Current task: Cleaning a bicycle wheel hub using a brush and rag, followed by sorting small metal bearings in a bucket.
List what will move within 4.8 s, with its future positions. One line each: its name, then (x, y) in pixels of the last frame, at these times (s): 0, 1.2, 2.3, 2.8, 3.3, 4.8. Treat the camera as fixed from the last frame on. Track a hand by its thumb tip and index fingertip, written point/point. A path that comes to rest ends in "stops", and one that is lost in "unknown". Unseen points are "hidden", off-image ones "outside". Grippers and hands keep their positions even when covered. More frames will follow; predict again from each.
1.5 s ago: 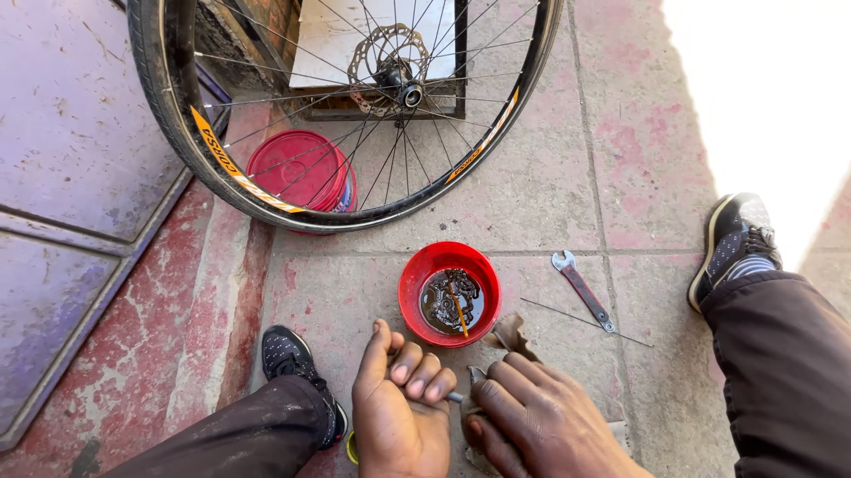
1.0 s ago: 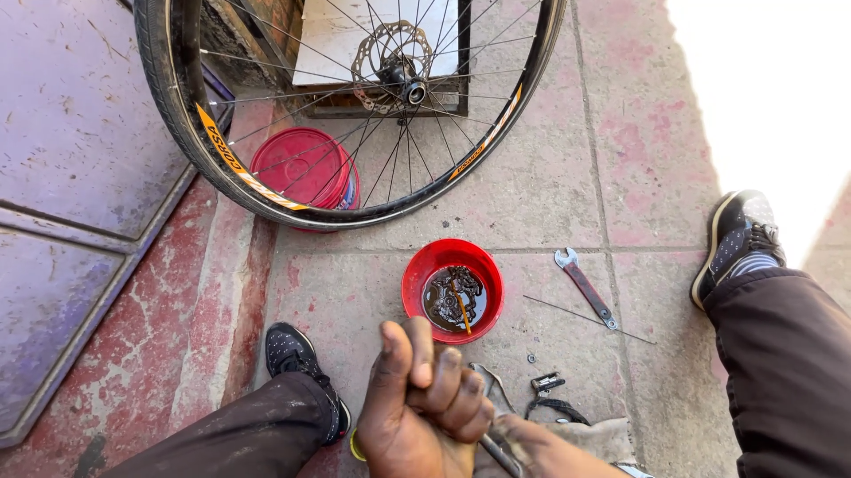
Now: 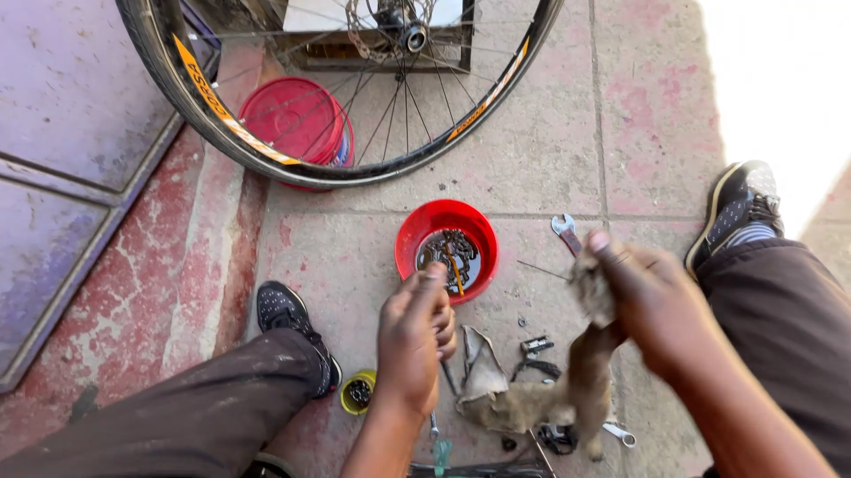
dirty brown rag: (592, 339) (668, 286) (643, 292) (619, 292) (620, 301) (633, 314)
long beige cloth strip: (512, 398) (538, 388) (543, 375) (504, 345) (503, 358) (476, 378)
left hand: (434, 274)/(443, 305) (500, 370)/(495, 365) (495, 400)/(494, 393) (460, 361)/(430, 375) (434, 389)/(422, 394) (541, 360)/(540, 321)
right hand: (595, 236)/(577, 292) (726, 196)/(691, 248) (673, 208)/(653, 264) (639, 220)/(622, 267) (619, 236)/(604, 259) (636, 259)/(612, 292)

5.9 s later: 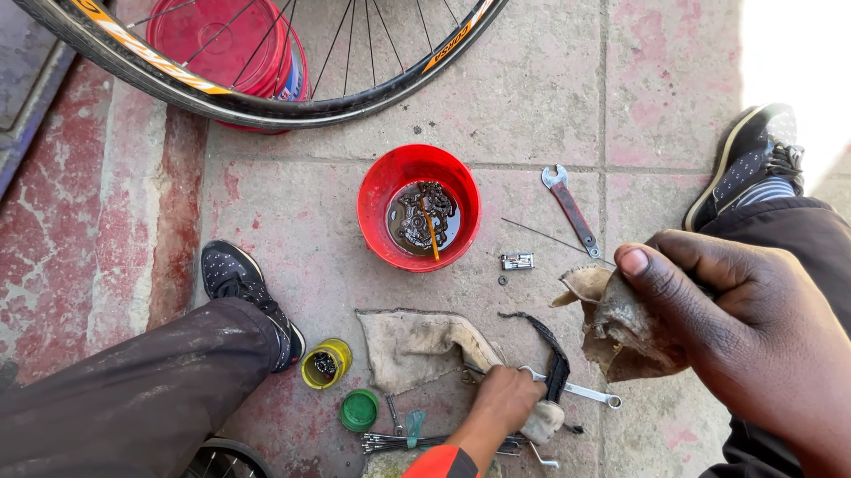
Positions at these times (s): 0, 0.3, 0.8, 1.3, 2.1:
dirty brown rag: (620, 323) (618, 321) (612, 319) (625, 327) (604, 332)
long beige cloth strip: (445, 340) (457, 338) (469, 319) (480, 308) (483, 333)
dark metal axle rod: hidden hidden (454, 368) (419, 367) (397, 362)
left hand: (522, 403)/(526, 396) (559, 381)/(558, 372) (515, 354)/(499, 327) (467, 350)/(465, 341) (463, 351)/(447, 349)
right hand: (632, 259)/(611, 303) (629, 256)/(621, 307) (626, 256)/(625, 318) (621, 259)/(612, 311) (598, 266)/(599, 313)

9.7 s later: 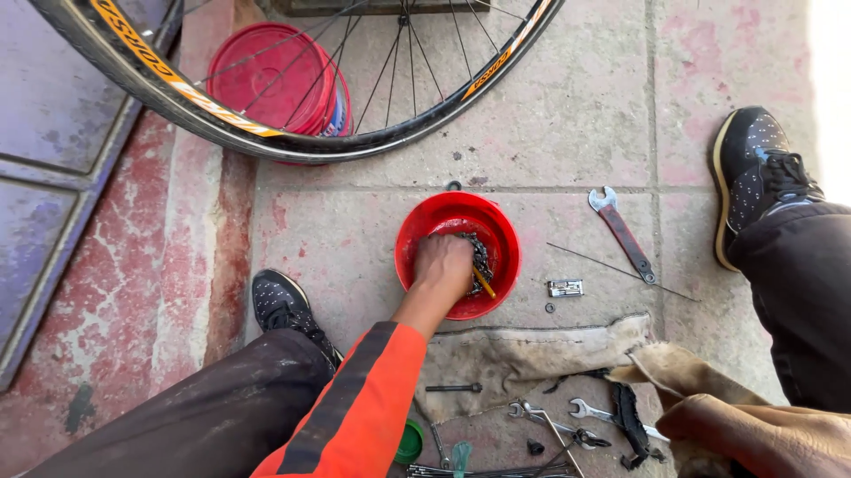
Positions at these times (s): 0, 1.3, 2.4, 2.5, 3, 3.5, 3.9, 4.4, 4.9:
dirty brown rag: (685, 382) (600, 405) (590, 415) stops
yellow-orange toothbrush: (483, 281) (483, 281) (501, 249) (513, 257) (495, 237) (490, 242) (492, 240) (494, 242) (499, 238)
left hand: (454, 268)/(455, 266) (453, 239)/(461, 228) (444, 231)/(459, 229) (449, 234)/(460, 230) (456, 243)/(464, 234) (473, 241)/(481, 240) (481, 246)/(491, 245) (480, 244)/(486, 240) (471, 243)/(485, 245)
right hand: outside/(661, 445) (611, 472)/(591, 458) (557, 268)/(548, 255) (574, 275)/(564, 264) (548, 250)/(547, 266) (533, 258)/(543, 273) (537, 254)/(548, 267) (540, 259)/(548, 272) (547, 254)/(556, 269)

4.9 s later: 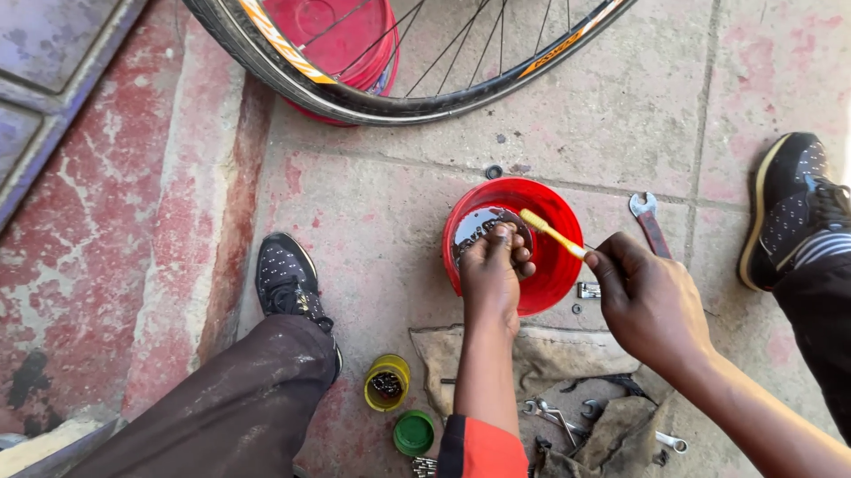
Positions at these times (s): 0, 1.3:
yellow-orange toothbrush: (556, 235) (538, 232)

